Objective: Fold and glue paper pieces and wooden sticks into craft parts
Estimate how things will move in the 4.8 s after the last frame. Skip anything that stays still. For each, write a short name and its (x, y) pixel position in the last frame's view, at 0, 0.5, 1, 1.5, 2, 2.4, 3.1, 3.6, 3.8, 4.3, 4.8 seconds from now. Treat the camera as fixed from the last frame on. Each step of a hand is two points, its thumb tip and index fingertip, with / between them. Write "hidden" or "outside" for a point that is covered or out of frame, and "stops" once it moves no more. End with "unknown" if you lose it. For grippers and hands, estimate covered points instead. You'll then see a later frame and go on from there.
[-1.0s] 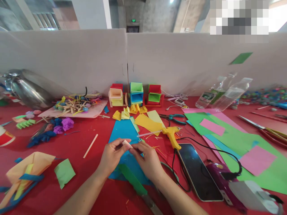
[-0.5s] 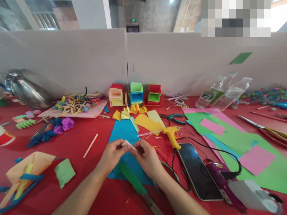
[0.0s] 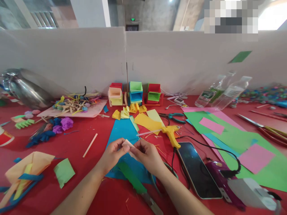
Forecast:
folded peach paper strip: (130, 145) (128, 149) (130, 149) (128, 151) (128, 150) (130, 149) (128, 149) (126, 144) (127, 144) (125, 143) (119, 140)
left hand: (130, 145)/(129, 148) (129, 145)/(127, 150) (129, 146)/(127, 153) (127, 149)/(130, 148) (128, 147)/(130, 149) (126, 144)/(126, 147) (123, 149)/(129, 144) (125, 140)/(127, 144) (127, 141)/(129, 143) (124, 139)/(125, 138) (118, 135)/(119, 132)
right hand: (130, 147)/(134, 151) (129, 150)/(132, 156) (129, 153)/(134, 157) (128, 153)/(134, 162) (130, 151)/(133, 157) (133, 148)/(136, 155) (133, 152)/(133, 158) (127, 153)/(128, 160) (127, 151)/(130, 161) (134, 146)/(135, 155) (169, 138)/(174, 136)

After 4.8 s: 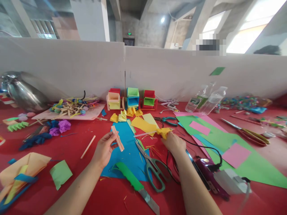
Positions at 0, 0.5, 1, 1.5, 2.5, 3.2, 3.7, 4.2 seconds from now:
folded peach paper strip: (117, 139) (119, 139) (122, 141) (123, 142) (122, 142) (120, 139) (117, 137) (113, 134)
yellow hot glue gun: (164, 133) (166, 124) (141, 137) (140, 139) (140, 140) (138, 144) (136, 146) (135, 147)
left hand: (117, 134)/(117, 132) (119, 134)/(121, 132) (123, 135)/(126, 134) (124, 138)/(127, 134) (123, 137)/(127, 134) (119, 133)/(124, 133) (117, 132)/(120, 131) (113, 130)/(115, 128)
right hand: (163, 138)/(167, 137) (161, 130)/(159, 134) (138, 144)/(139, 144) (138, 145)/(137, 144) (138, 147)/(137, 148) (137, 150)/(136, 151) (136, 152)/(136, 154) (137, 156)/(138, 158)

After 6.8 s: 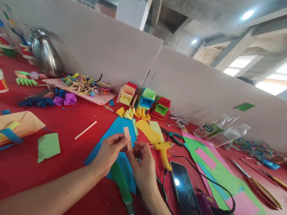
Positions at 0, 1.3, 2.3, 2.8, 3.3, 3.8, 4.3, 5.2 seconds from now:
folded peach paper strip: (128, 140) (129, 141) (124, 137) (125, 136) (127, 137) (125, 136) (126, 139) (127, 140)
left hand: (130, 137)/(131, 139) (130, 136)/(132, 137) (124, 132)/(125, 131) (125, 133)/(124, 132) (126, 132)/(126, 132) (124, 131)/(123, 132) (128, 134)/(126, 138) (129, 136)/(130, 139)
right hand: (128, 150)/(133, 145) (129, 150)/(132, 144) (128, 147)/(129, 148) (133, 146)/(134, 147) (136, 148)/(137, 150) (135, 148)/(134, 154) (131, 150)/(129, 150) (133, 152)/(130, 145)

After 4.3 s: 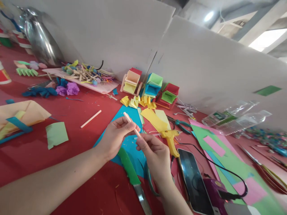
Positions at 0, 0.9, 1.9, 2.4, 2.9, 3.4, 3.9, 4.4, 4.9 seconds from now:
folded peach paper strip: (133, 127) (134, 127) (136, 126) (134, 128) (134, 128) (146, 124) (138, 127) (133, 127) (134, 131)
left hand: (135, 122)/(133, 125) (136, 123)/(137, 126) (131, 116)/(136, 115) (130, 116)/(134, 116) (131, 117)/(136, 113) (131, 120)/(131, 124) (136, 123)/(140, 123) (132, 120)/(135, 125) (136, 127)/(137, 133)
right hand: (139, 138)/(137, 138) (141, 140)/(137, 133) (141, 140)/(138, 138) (138, 141)/(135, 140) (138, 141)/(135, 140) (147, 135)/(145, 136) (140, 138)/(138, 138) (142, 137)/(139, 136) (152, 133)/(150, 132)

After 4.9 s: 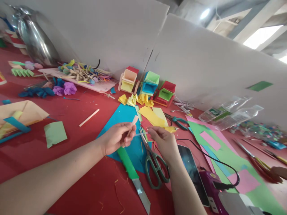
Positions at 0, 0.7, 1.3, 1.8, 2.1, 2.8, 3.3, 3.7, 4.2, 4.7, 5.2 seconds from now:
folded peach paper strip: (132, 127) (140, 138) (140, 135) (141, 135) (140, 135) (137, 137) (135, 133) (133, 128) (130, 122) stops
yellow hot glue gun: (170, 130) (170, 130) (170, 130) (170, 130) (170, 130) (170, 130) (167, 132) (169, 132) (176, 123) (153, 127) (153, 128)
left hand: (133, 124)/(135, 130) (141, 134)/(143, 144) (143, 133)/(141, 145) (143, 135)/(142, 146) (141, 133)/(138, 144) (140, 131)/(140, 143) (138, 129)/(139, 132) (135, 124)/(138, 125) (132, 118)/(133, 117) stops
right hand: (150, 129)/(148, 128) (147, 130)/(145, 133) (145, 131)/(143, 132) (143, 133)/(144, 133) (143, 133)/(143, 133) (148, 128)/(144, 132) (165, 132)/(170, 129) (167, 134)/(173, 130) (168, 127)/(168, 123) (143, 133)/(144, 138) (143, 134)/(145, 139)

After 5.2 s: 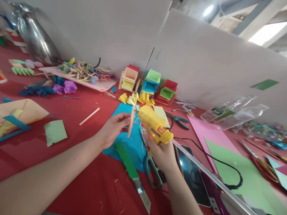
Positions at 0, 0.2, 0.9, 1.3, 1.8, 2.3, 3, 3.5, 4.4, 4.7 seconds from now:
folded peach paper strip: (131, 122) (131, 121) (132, 122) (131, 121) (130, 118) (128, 114) (119, 107) (127, 116) (138, 139) (139, 141)
yellow hot glue gun: (155, 127) (154, 127) (154, 127) (153, 128) (151, 131) (149, 132) (160, 125) (171, 130) (173, 132) (173, 132)
left hand: (134, 118)/(134, 118) (133, 118)/(134, 118) (134, 118)/(134, 118) (133, 118)/(134, 117) (131, 115)/(132, 114) (129, 112)/(130, 111) (120, 105)/(120, 104) (129, 114)/(130, 114) (142, 134)/(141, 136) (143, 137)/(145, 137)
right hand: (144, 133)/(146, 138) (144, 134)/(145, 138) (144, 133)/(145, 137) (143, 134)/(143, 137) (142, 135)/(141, 139) (140, 136)/(139, 138) (152, 131)/(155, 131) (171, 131)/(176, 128) (151, 126)/(145, 127) (152, 127)/(147, 128)

